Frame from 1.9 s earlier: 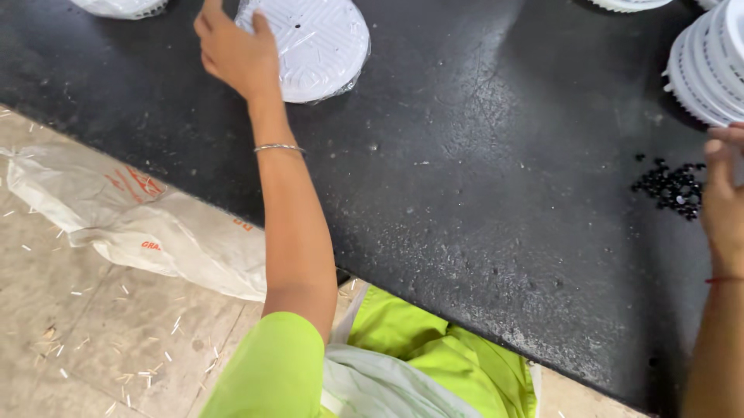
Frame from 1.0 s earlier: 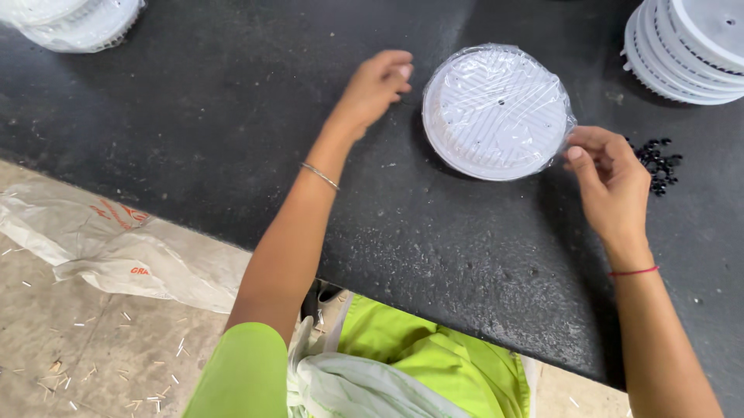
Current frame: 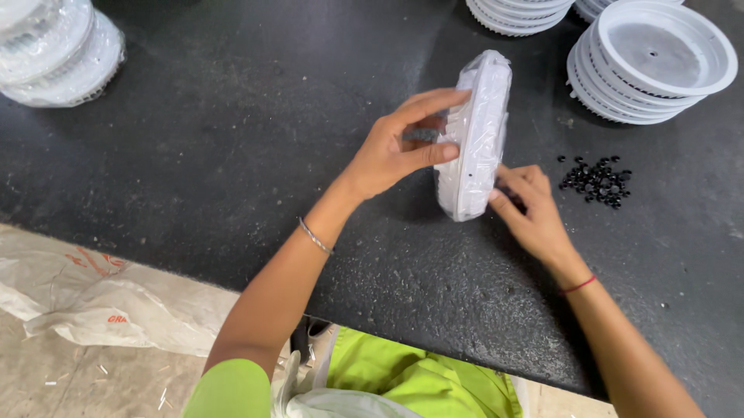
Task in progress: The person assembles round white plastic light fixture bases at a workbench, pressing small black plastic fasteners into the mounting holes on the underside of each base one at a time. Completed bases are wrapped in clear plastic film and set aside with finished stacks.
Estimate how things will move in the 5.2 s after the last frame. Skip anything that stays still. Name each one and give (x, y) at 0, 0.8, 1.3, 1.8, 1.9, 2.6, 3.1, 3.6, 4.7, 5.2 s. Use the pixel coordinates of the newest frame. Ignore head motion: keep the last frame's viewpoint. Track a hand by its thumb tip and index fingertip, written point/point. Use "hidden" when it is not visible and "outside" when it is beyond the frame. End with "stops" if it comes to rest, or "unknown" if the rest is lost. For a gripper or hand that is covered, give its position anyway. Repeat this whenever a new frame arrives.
round white fixture base: (488, 137) (423, 117) (444, 123) (483, 150) (502, 157) (531, 180) (545, 170) (539, 152) (556, 153) (539, 150)
round white fixture base: (456, 137) (405, 112) hidden hidden hidden hidden hidden hidden hidden (677, 191)
clear plastic wrapping bag: (474, 136) (411, 116) (447, 124) (485, 152) (504, 159) (532, 181) (545, 171) (533, 153) (545, 153) (534, 155)
left hand: (452, 158)/(460, 98) (376, 68)/(370, 69) (493, 133)/(490, 130) (561, 139)/(554, 135) (578, 140)/(578, 136) (565, 213)/(583, 186) (586, 170)/(581, 168) (579, 150)/(567, 150) (589, 181)/(597, 167) (562, 160)/(574, 152)
right hand: (491, 197)/(494, 169) (493, 196)/(491, 166) (489, 185)/(503, 148) (520, 203)/(528, 195) (543, 205)/(544, 203) (600, 196)/(599, 195) (595, 191)/(589, 191) (577, 188)/(564, 200) (599, 173)/(597, 190) (592, 175)/(595, 188)

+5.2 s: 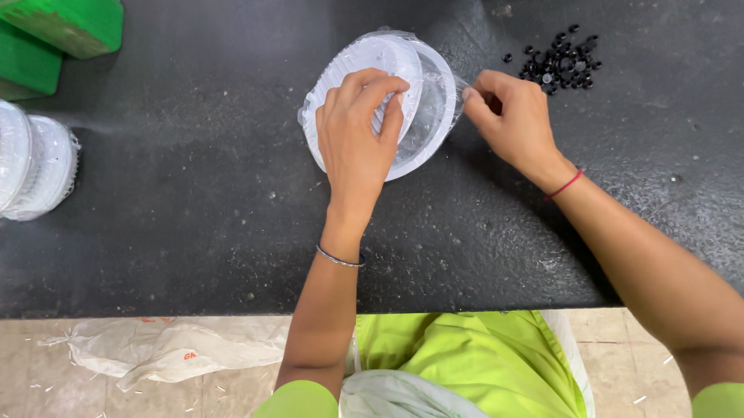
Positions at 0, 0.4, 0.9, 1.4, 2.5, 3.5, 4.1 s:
round white fixture base: (365, 102) (370, 107) (364, 108) (346, 106) (344, 111) (355, 119) (349, 121)
clear plastic wrapping bag: (385, 102) (386, 109) (378, 109) (381, 105) (378, 112) (404, 123) (400, 129)
left hand: (397, 101)/(402, 89) (410, 99)/(416, 88) (401, 97)/(408, 87) (383, 89)/(391, 80) (384, 91)/(385, 76) (397, 92)/(391, 91) (418, 122)/(406, 117)
right hand: (468, 93)/(481, 104) (468, 105)/(480, 102) (450, 111)/(453, 103) (487, 93)/(494, 97) (429, 184)/(412, 159) (449, 132)/(456, 63) (445, 135)/(456, 74)

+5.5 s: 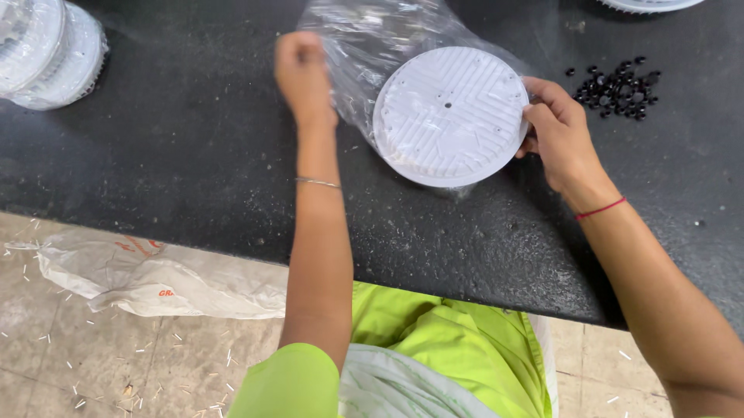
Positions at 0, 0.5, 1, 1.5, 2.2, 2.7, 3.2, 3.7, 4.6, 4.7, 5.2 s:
round white fixture base: (449, 113) (480, 82) (500, 63) (502, 51) (489, 62) (482, 59) (481, 55) (479, 53) (481, 61) stops
round white fixture base: (450, 123) (473, 104) (500, 96) hidden hidden hidden hidden hidden hidden hidden hidden
clear plastic wrapping bag: (378, 58) (353, 92) (371, 133) (82, 284) hidden hidden hidden hidden hidden hidden hidden
white sack with orange print: (157, 276) (157, 276) (157, 276) (157, 276) (151, 283) (151, 274) (154, 264) (155, 261) (148, 268) (166, 277) (166, 277)
left hand: (315, 36)/(315, 41) (296, 28)/(278, 31) (379, 137)/(363, 114) (87, 290)/(85, 288) (246, 261)/(199, 301) (210, 256)/(236, 257) (215, 262)/(249, 256) (235, 250)/(256, 260) (190, 275)/(219, 276) (193, 278)/(219, 286) (267, 303)/(287, 295)
right hand: (530, 108)/(514, 89) (554, 100)/(544, 78) (566, 113)/(577, 87) (554, 106)/(558, 80) (533, 108)/(545, 80) (519, 101)/(532, 74) (507, 90)/(516, 67) (500, 84)/(505, 64) (511, 100)/(509, 82) (514, 109)/(516, 89) (541, 117)/(547, 95)

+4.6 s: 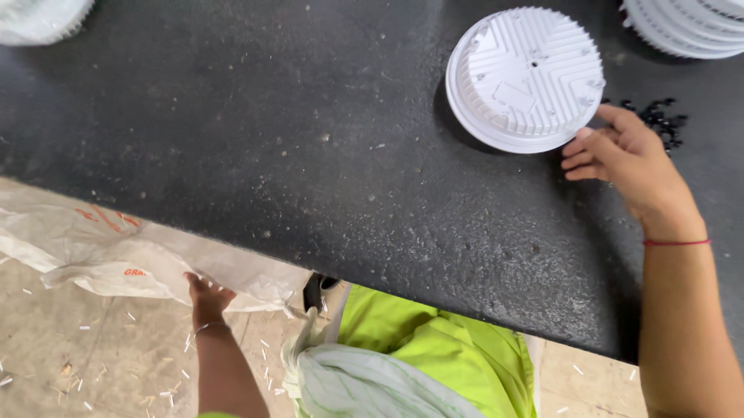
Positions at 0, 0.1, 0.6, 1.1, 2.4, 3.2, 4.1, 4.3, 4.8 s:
round white fixture base: (528, 75) (528, 75) (528, 75) (528, 75) (528, 75) (512, 118) (498, 119) stops
white sack with orange print: (134, 253) (156, 264) stops
left hand: (179, 263)/(208, 265) (182, 267)/(207, 276) (308, 326)/(325, 317) outside (517, 47)/(520, 16) (466, 72)/(474, 66) (456, 74)/(454, 77) (452, 76)/(449, 76) (455, 68)/(455, 67)
right hand: (584, 133)/(579, 112) (587, 144)/(585, 121) (617, 158)/(622, 135) (644, 164)/(648, 141) (645, 118)/(662, 88) (613, 127)/(601, 102) (672, 118)/(674, 103) (633, 130)/(633, 115) (635, 148)/(637, 130)

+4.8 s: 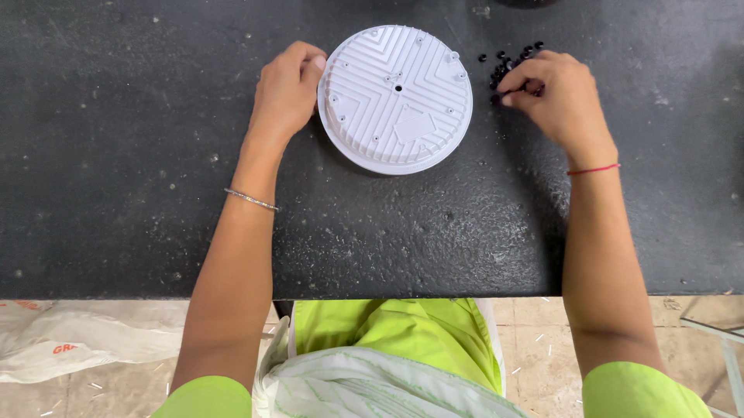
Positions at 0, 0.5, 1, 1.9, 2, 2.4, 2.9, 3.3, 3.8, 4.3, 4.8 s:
round white fixture base: (395, 96) (398, 97) (432, 122) (430, 122) (431, 122) (432, 122) (431, 120) (433, 118) (425, 129) (414, 149) (472, 159)
small black plastic fastener: hidden (498, 97) (454, 84) (435, 113) (435, 113) (436, 114) (435, 111) (437, 109) (429, 120) (419, 141) (479, 150)
left hand: (319, 61)/(321, 60) (330, 62)/(336, 50) (359, 95)/(358, 84) (360, 94)/(360, 83) (360, 95)/(360, 85) (361, 94)/(361, 84) (360, 93)/(360, 82) (362, 91)/(364, 81) (355, 99)/(355, 89) (342, 82)/(335, 93) (372, 104)/(376, 95)
right hand: (508, 102)/(504, 85) (504, 105)/(503, 86) (466, 93)/(463, 79) (445, 123)/(435, 103) (445, 122)/(435, 103) (460, 118)/(446, 105) (464, 122)/(442, 110) (475, 125)/(443, 116) (463, 148)/(434, 132) (502, 154)/(484, 125) (547, 185)/(518, 168)

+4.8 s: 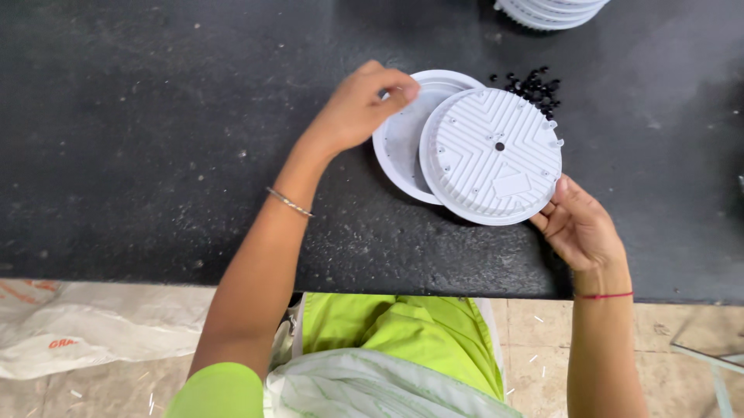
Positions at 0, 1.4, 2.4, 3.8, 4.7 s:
round white fixture base: (493, 154) outside hidden hidden hidden
round white fixture base: (435, 136) (435, 136) (435, 136) (435, 136) (451, 135)
left hand: (411, 95)/(413, 89) (359, 66)/(346, 73) (382, 76)/(379, 66) (385, 85)/(393, 69) (378, 102)/(409, 76)
right hand: (563, 178)/(535, 165) outside (522, 67)/(523, 52) (567, 71)/(560, 63) (533, 124)/(510, 100)

